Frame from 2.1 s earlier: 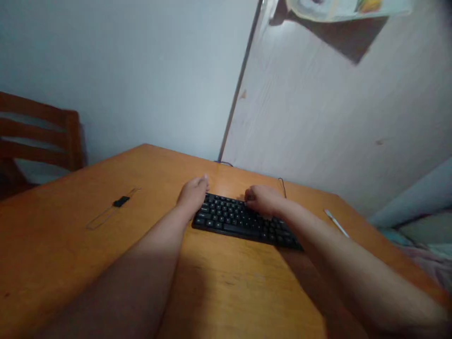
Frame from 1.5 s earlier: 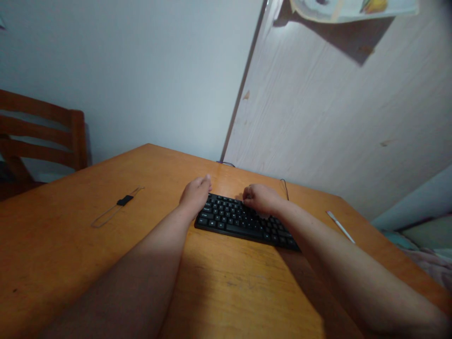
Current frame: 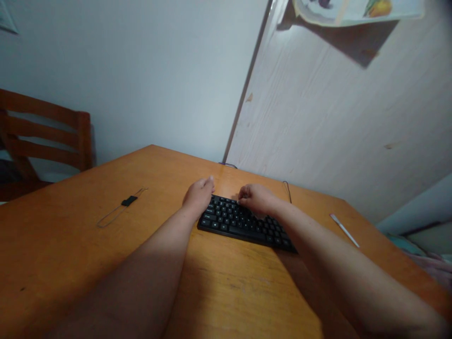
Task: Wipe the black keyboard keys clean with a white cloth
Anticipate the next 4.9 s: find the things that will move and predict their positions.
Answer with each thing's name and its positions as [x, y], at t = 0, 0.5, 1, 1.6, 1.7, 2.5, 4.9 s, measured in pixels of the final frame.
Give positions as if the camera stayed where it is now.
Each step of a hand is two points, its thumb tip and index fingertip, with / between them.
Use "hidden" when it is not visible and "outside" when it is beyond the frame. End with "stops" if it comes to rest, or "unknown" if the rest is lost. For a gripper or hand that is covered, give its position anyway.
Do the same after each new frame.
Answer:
small white wipe: [235, 197] [234, 196] [234, 195] [229, 195] [228, 195] [224, 194] [213, 190]
left hand: [212, 179]/[215, 188] [213, 178]/[215, 188] [212, 179]/[215, 188] [213, 179]/[215, 188] [212, 178]/[215, 188] [212, 179]/[214, 188] [201, 174]/[210, 186]
right hand: [242, 202]/[241, 202] [241, 202]/[240, 202] [240, 199]/[239, 199] [235, 201]/[235, 201] [236, 200]/[235, 201] [231, 198]/[229, 199] [219, 196]/[218, 196]

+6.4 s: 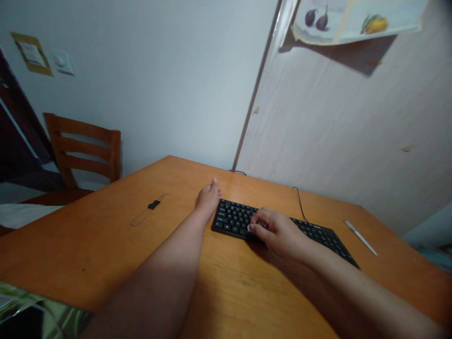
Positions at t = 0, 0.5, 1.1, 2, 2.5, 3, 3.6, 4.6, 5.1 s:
small white wipe: [249, 228] [263, 266] [269, 265] [270, 266] [269, 265] [270, 265] [272, 265] [288, 244] [292, 243]
left hand: [215, 180]/[221, 191] [213, 190]/[213, 198] [206, 211]/[202, 214] [208, 217]/[202, 218] [208, 216]/[203, 219] [208, 216]/[203, 220] [208, 216]/[202, 220] [216, 220]/[217, 214] [217, 223]/[220, 213]
right hand: [254, 227]/[253, 230] [273, 270]/[268, 268] [278, 269]/[273, 269] [278, 268]/[274, 269] [277, 269]/[274, 269] [277, 267]/[273, 268] [280, 269]/[274, 268] [296, 248]/[290, 247] [298, 247]/[294, 247]

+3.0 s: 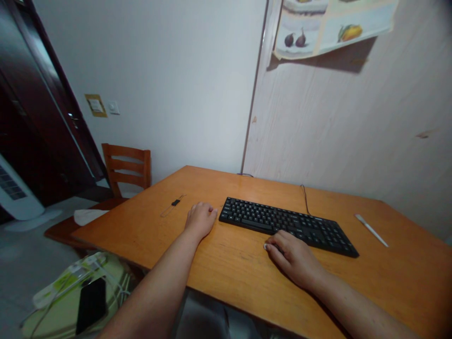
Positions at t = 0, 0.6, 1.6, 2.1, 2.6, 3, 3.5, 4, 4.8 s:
small white wipe: [266, 246] [268, 246] [283, 230] [287, 230] [295, 230] [298, 232] [302, 234] [306, 233] [288, 234]
left hand: [216, 210]/[212, 214] [216, 210]/[212, 213] [221, 211]/[223, 208] stops
right hand: [271, 247]/[269, 249] [273, 249]/[270, 249] [289, 233]/[286, 233] [292, 233]/[290, 233] [300, 232]/[298, 233] [304, 234]/[302, 235] [308, 233]/[308, 237] [312, 234]/[310, 236] [294, 236]/[292, 237]

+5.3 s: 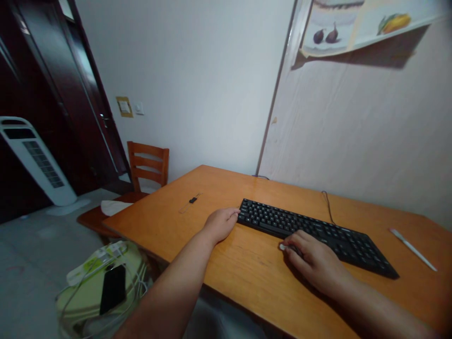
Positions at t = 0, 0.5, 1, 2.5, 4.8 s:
small white wipe: [281, 247] hidden hidden outside hidden
left hand: [237, 216]/[242, 213] [226, 208]/[231, 206] [187, 267]/[193, 265] outside [112, 270]/[106, 263]
right hand: [289, 249]/[285, 250] [232, 222]/[232, 222] [185, 227]/[184, 226] outside/[6, 277] [113, 260]/[118, 257]

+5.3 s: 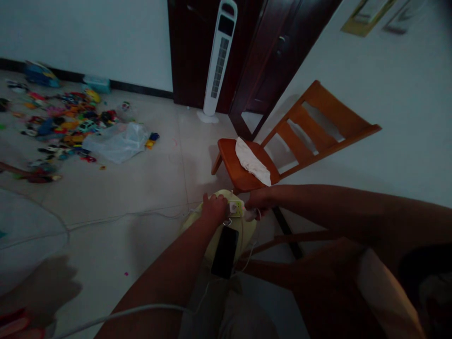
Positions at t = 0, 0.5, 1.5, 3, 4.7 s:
white charger with cable: [247, 212] [267, 215] hidden hidden outside
left hand: [229, 216]/[227, 204] [227, 219]/[228, 199] [207, 294]/[209, 282] unknown

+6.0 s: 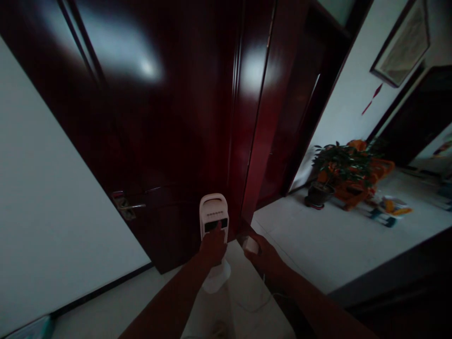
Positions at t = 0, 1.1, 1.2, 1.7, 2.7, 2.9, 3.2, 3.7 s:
white charger with cable: [251, 246] [253, 238] [255, 239] [258, 241] [253, 235] [250, 234] [249, 242] [277, 269]
left hand: [224, 246]/[224, 239] [227, 239]/[228, 231] [225, 250]/[228, 243] [212, 254]/[216, 250] [210, 233]/[209, 229] [213, 237]/[212, 234] [229, 253]/[230, 252] [276, 291]/[275, 288]
right hand: [248, 254]/[249, 237] [249, 242]/[251, 235] [250, 242]/[252, 237] [254, 245]/[256, 241] [249, 238]/[251, 237] [246, 237]/[248, 235] [245, 246]/[245, 242] [276, 277]/[273, 263]

